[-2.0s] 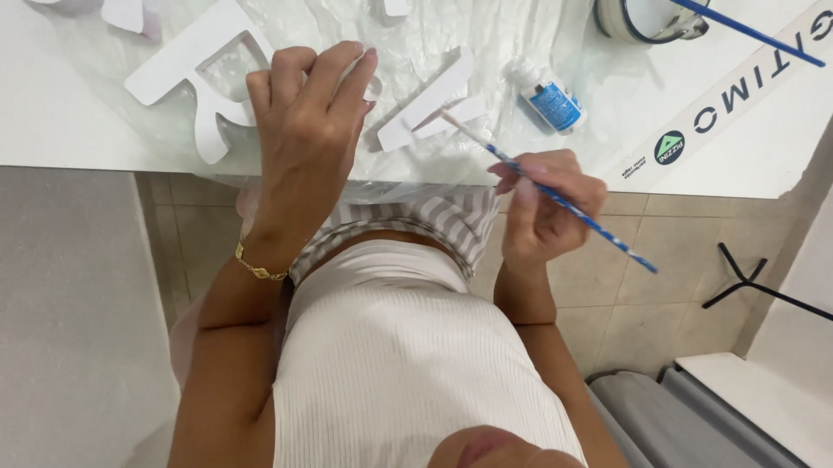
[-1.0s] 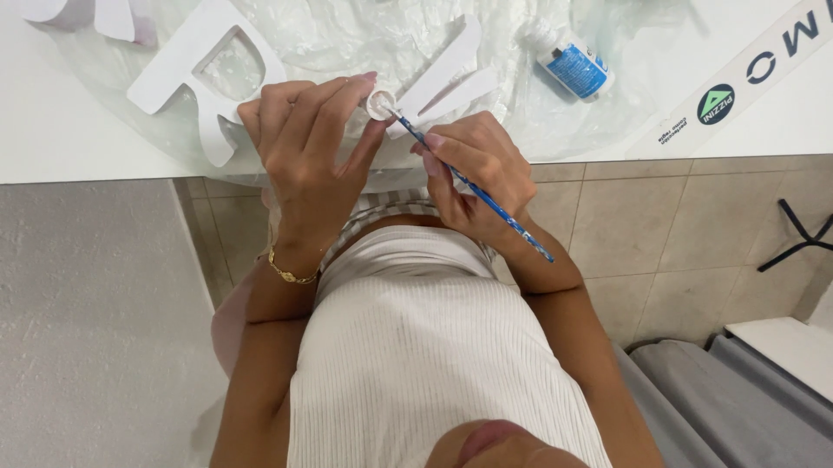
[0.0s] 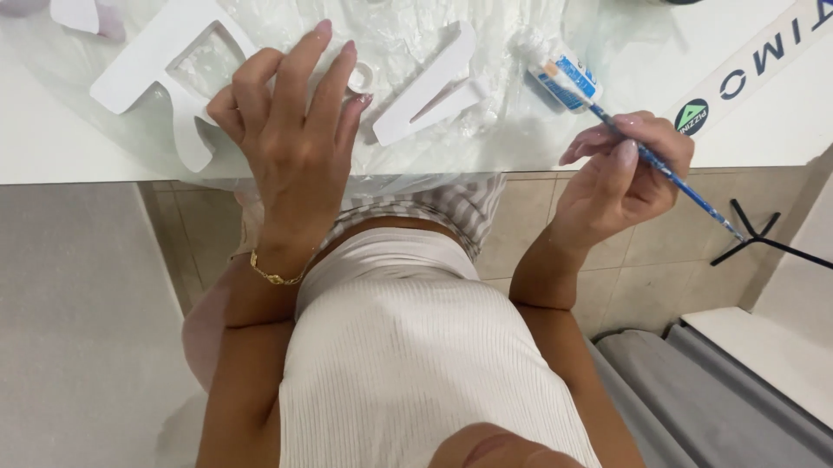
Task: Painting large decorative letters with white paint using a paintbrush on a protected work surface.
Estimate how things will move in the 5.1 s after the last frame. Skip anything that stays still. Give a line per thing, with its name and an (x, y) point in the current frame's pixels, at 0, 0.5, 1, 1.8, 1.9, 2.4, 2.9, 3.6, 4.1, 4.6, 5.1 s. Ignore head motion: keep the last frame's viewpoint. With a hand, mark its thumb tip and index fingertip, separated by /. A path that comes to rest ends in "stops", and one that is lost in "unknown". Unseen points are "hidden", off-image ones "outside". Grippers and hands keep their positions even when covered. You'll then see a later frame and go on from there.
blue paintbrush: (647, 153) (586, 126) (610, 121) (619, 145) (589, 136) (636, 86) (583, 74) (568, 83) (543, 102) (555, 89) (540, 109)
left hand: (352, 71)/(351, 56) (372, 144)/(380, 142) (387, 174)/(384, 141) (383, 168)/(383, 140) (383, 166)/(383, 139) (375, 166)/(379, 139) (368, 167)/(373, 138) (366, 161)/(366, 135) (368, 160)/(367, 134) (364, 158)/(368, 134) (362, 157)/(368, 133)
right hand: (630, 141)/(622, 128) (534, 121)/(526, 117) (539, 114)/(533, 112) (544, 125)/(536, 123) (533, 115)/(524, 118) (567, 79)/(547, 81) (562, 69)/(539, 77) (587, 78)/(554, 81) (529, 102)/(497, 101) (545, 91)/(509, 96) (530, 100)/(502, 96)

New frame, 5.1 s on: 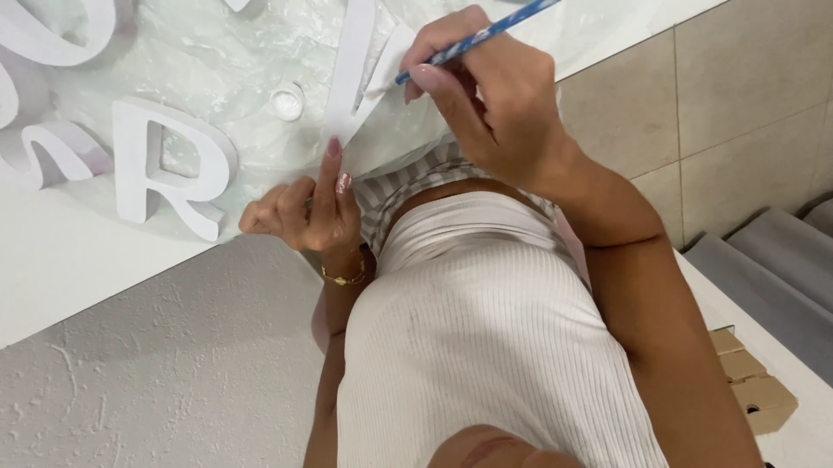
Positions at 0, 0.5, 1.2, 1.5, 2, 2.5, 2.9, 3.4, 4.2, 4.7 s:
blue paintbrush: (469, 43) (510, 12) (418, 43) (514, 39) (379, 162) (380, 155) (391, 149) (412, 150) outside outside
small white bottle cap: (286, 101) (286, 101) (286, 101) (286, 101) (290, 108) (294, 114) (296, 116) (285, 119) (272, 113) (272, 113)
left hand: (329, 177)/(329, 148) (332, 176)/(328, 148) (344, 173)/(336, 151) (319, 180)/(313, 157) (291, 106)/(248, 94) (287, 108)/(255, 107) (284, 115)/(254, 113) (288, 119)/(235, 116) (328, 149)/(325, 153) (313, 155)/(314, 155)
right hand: (439, 46)/(420, 50) (471, 24)/(451, 37) (372, 61)/(373, 58) (395, 57)/(388, 60) (331, 153)/(316, 147) (332, 144)/(315, 143) (342, 140)/(324, 138) (372, 143)/(349, 141) (383, 31)/(397, 26) outside

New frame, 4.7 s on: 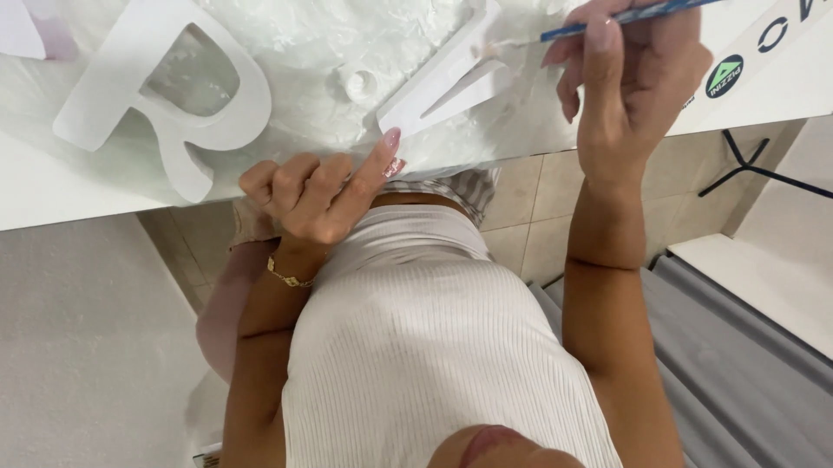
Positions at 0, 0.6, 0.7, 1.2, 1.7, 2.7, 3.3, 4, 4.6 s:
blue paintbrush: (625, 17) outside (635, 2) (614, 35) (599, 69) (595, 103) (606, 100) (624, 86) (652, 13)
right hand: (600, 23)/(582, 23) outside (583, 7)/(573, 8) (549, 32)/(546, 33) (523, 63)/(522, 66) (502, 96)/(502, 88) (528, 84)/(522, 83) (533, 83)/(527, 76) (590, 14)/(582, 11)

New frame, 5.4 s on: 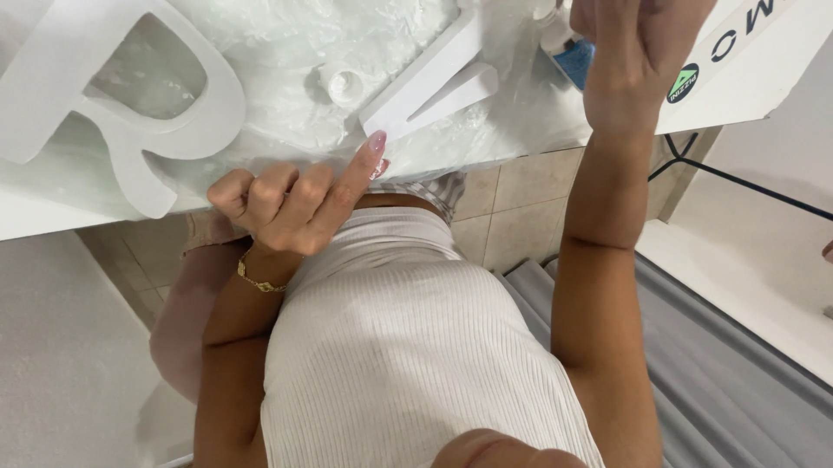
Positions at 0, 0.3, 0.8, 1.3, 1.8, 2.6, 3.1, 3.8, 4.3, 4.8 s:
blue paintbrush: (588, 19) (561, 17) (591, 22) (624, 28) (661, 35) (603, 74) (573, 95) (585, 155) (571, 161) (579, 140)
left hand: (361, 157)/(375, 141) (360, 155)/(377, 141) (359, 154)/(377, 137) (361, 150)/(377, 136) (364, 148)/(380, 132) (361, 150)/(379, 135) (366, 155)/(380, 135) (357, 153)/(379, 133) (319, 155)/(358, 144) (319, 153)/(361, 137)
right hand: outside/(637, 25) outside outside/(626, 29) unknown

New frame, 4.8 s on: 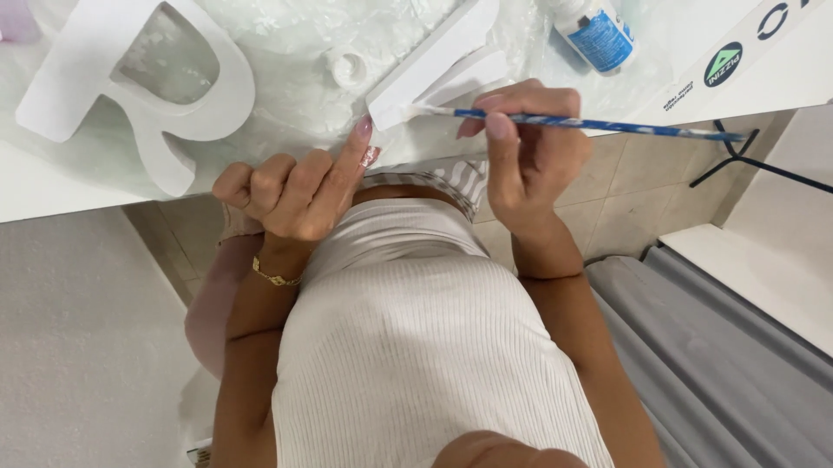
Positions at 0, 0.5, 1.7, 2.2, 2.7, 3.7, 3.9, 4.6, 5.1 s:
blue paintbrush: (579, 124) (549, 141) (566, 77) (563, 92) (568, 117) (692, 79) (615, 100) (668, 64) (675, 83)
left hand: (323, 144)/(363, 127) (329, 137)/(365, 126) (338, 134)/(370, 120) (362, 125)/(371, 116) (363, 125)/(373, 118) (358, 128)/(370, 116) (369, 130)/(369, 114) stops
right hand: (499, 114)/(495, 113) (485, 125)/(483, 120) (511, 77)/(474, 88) (511, 86)/(476, 95) (509, 107)/(478, 112) (672, 67)/(623, 67) (567, 85)/(518, 98) (631, 51)/(570, 62) (627, 73)/(577, 75)

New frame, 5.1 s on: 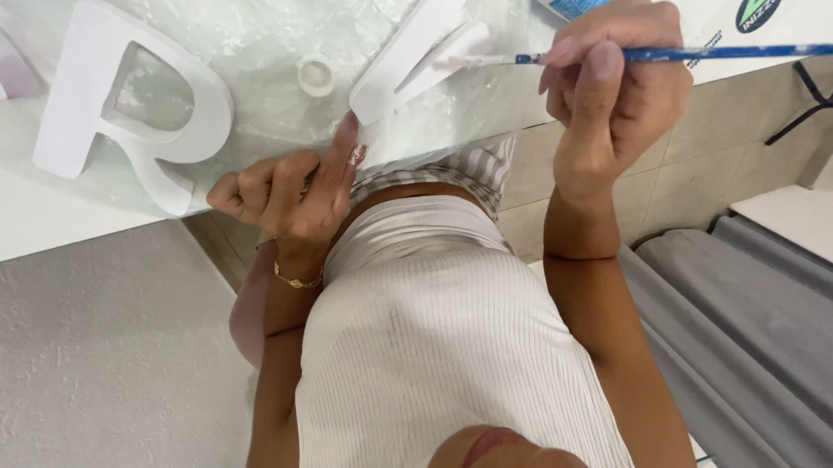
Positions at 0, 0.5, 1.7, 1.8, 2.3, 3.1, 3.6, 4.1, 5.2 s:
blue paintbrush: (644, 55) (532, 93) (638, 14) (595, 50) (604, 3) hidden hidden (731, 134) (517, 105)
white letter V: (416, 57) (416, 57) (416, 57) (416, 57) (416, 57) (416, 57) (411, 45) (418, 46) (404, 40)
left hand: (348, 139)/(349, 123) (343, 134)/(349, 124) (348, 135)/(350, 118) (353, 137)/(349, 118) (349, 140)/(351, 120) (343, 145)/(348, 123) (342, 149)/(344, 138) (346, 116)/(291, 67) (341, 96)/(308, 75)
right hand: (584, 51)/(539, 59) (476, 83)/(447, 100) (594, 12)/(549, 18) (541, 38)/(496, 50) outside/(519, 46) outside/(599, 47) outside/(685, 18) (725, 121)/(674, 106) (446, 127)/(481, 133)

